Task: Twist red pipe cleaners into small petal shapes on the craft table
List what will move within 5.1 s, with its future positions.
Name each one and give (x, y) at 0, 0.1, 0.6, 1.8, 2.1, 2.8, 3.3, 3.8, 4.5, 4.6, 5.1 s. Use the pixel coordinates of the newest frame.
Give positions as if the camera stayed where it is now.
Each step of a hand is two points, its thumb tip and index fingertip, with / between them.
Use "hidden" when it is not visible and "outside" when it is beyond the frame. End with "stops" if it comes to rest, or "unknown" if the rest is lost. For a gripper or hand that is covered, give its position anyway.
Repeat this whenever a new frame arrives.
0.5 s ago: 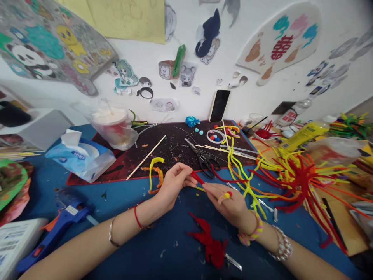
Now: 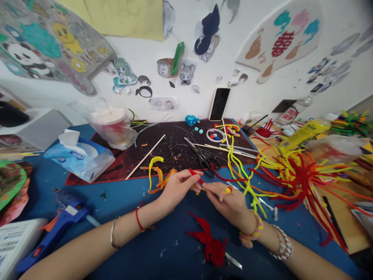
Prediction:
red pipe cleaner petal: (196, 176) (196, 177) (196, 182) (203, 190) (203, 191) (203, 187) (205, 186) (205, 185) (208, 184) (208, 185) (198, 171)
black scissors: (202, 159) (202, 159) (202, 159) (202, 159) (202, 159) (202, 159) (202, 159) (202, 159) (201, 159) (208, 163) (220, 159)
left hand: (200, 176)/(203, 181) (200, 175)/(201, 183) (197, 172)/(202, 179) (203, 190)/(203, 200) (201, 190)/(201, 202) (207, 192)/(205, 197) (205, 193)/(201, 193) (203, 191)/(201, 197) (208, 188)/(209, 193) (208, 189)/(210, 192) (198, 174)/(202, 177)
right hand: (209, 192)/(203, 187) (209, 194)/(202, 188) (208, 201)/(200, 194) (209, 188)/(206, 188) (207, 188)/(205, 188) (209, 181)/(208, 183) (209, 181)/(208, 184) (210, 181)/(208, 183) (211, 171)/(211, 167) (212, 173)/(217, 169) (221, 170)/(221, 173)

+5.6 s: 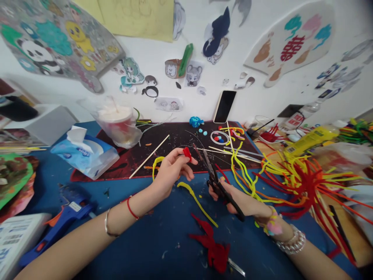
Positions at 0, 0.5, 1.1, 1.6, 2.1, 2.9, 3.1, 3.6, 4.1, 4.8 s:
red pipe cleaner petal: (187, 153) (187, 148) (187, 146) (193, 153) (202, 165) (200, 165) (202, 168) (206, 188) (204, 182) (200, 177)
black scissors: (214, 180) (212, 181) (213, 181) (214, 181) (215, 177) (223, 160) (216, 164) stops
pair of red petals: (204, 232) (204, 232) (204, 232) (204, 232) (204, 232) (204, 232) (204, 232) (204, 232) (204, 232) (188, 236)
left hand: (190, 157)/(189, 159) (188, 153)/(184, 155) (188, 152)/(187, 153) (194, 160)/(193, 160) (200, 169)/(198, 170) (199, 170)/(200, 173) (201, 174)/(201, 176) (203, 189)/(207, 188) (205, 181)/(204, 181) (202, 177)/(202, 178)
right hand: (228, 209)/(213, 198) (223, 203)/(215, 200) (228, 205)/(214, 198) (233, 207)/(214, 207) (246, 202)/(216, 208) (223, 174)/(229, 172) (227, 171)/(229, 170) (208, 197)/(201, 183) (209, 199)/(212, 198) outside/(194, 268)

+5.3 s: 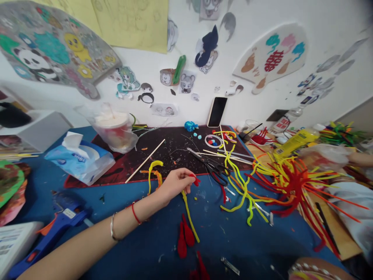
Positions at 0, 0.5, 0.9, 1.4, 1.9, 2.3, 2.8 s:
short red pipe cleaner: (224, 194) (224, 196) (214, 198) (206, 182) (200, 174) (199, 181) (198, 182)
left hand: (196, 179)/(196, 180) (198, 174)/(195, 178) (200, 179)/(198, 185) (192, 171)/(193, 180) (197, 180)/(199, 184) stops

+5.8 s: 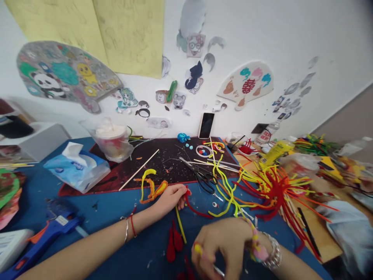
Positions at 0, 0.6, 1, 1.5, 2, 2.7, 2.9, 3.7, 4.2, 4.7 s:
red pipe cleaner petal: (188, 193) (186, 188) (186, 189) (185, 186) (179, 179) (190, 188) (189, 188) (189, 192) (185, 192) (189, 199)
short red pipe cleaner: (197, 212) (188, 193) (185, 182) (184, 180) (185, 180) (191, 187) (190, 186) (192, 188) (194, 184) (197, 200)
left hand: (188, 188)/(190, 197) (186, 186)/(188, 188) (186, 187)/(187, 188) (186, 186)/(187, 188) (180, 181)/(181, 182) (189, 190)/(193, 185) (188, 190)/(192, 185) (189, 188)/(190, 192) (188, 193)/(190, 195) (188, 198)/(192, 203)

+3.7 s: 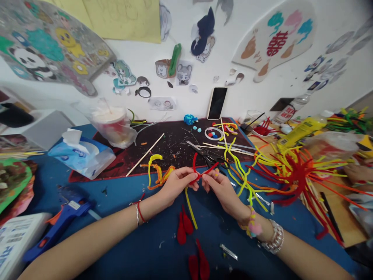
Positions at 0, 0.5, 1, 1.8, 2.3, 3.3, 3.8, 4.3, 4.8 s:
red pipe cleaner petal: (198, 177) (194, 177) (199, 186) (194, 180) (191, 180) (196, 179) (196, 180) (195, 181) (194, 183)
short red pipe cleaner: (202, 173) (204, 169) (208, 186) (203, 180) (202, 180) (203, 180) (209, 194) (205, 200) (214, 195)
left hand: (198, 174)/(200, 178) (198, 179)/(200, 181) (197, 185)/(202, 189) (196, 183)/(197, 184) (195, 181)/(198, 180) (193, 183)/(196, 180) (195, 186)/(198, 185) (196, 193)/(202, 193) (201, 184)/(203, 185)
right hand: (205, 175)/(204, 182) (205, 175)/(202, 181) (205, 179)/(200, 184) (201, 184)/(200, 183) (201, 184)/(202, 187) (203, 183)/(199, 181) (203, 184)/(203, 188) (204, 195)/(204, 195) (205, 187)/(205, 188)

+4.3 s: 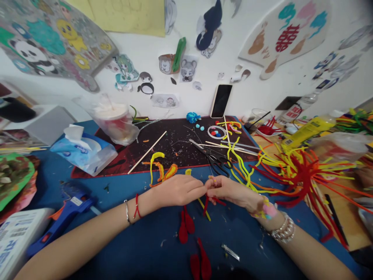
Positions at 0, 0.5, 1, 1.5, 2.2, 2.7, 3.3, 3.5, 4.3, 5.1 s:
red pipe cleaner petal: (198, 181) (197, 182) (200, 184) hidden hidden (197, 182) (201, 185) (202, 185) (204, 193) (205, 189)
short red pipe cleaner: (207, 200) (217, 196) (205, 183) (215, 194) (215, 181) (218, 179) (216, 175) (215, 174) (206, 176) (208, 181)
left hand: (199, 193)/(205, 192) (204, 184)/(206, 185) (204, 182)/(204, 184) (199, 187)/(203, 184) (199, 189)/(202, 187) (207, 184)/(206, 185) (207, 178)/(210, 182) (205, 182)/(206, 181) (205, 188)/(204, 182) (206, 183)/(206, 187)
right hand: (207, 194)/(206, 195) (208, 187)/(209, 188) (209, 186)/(206, 186) (208, 186)/(210, 184) (210, 188)/(210, 174) (211, 185)/(221, 179) (210, 180)/(219, 173) (210, 179)/(217, 171) (206, 184)/(214, 176) (208, 179)/(224, 179)

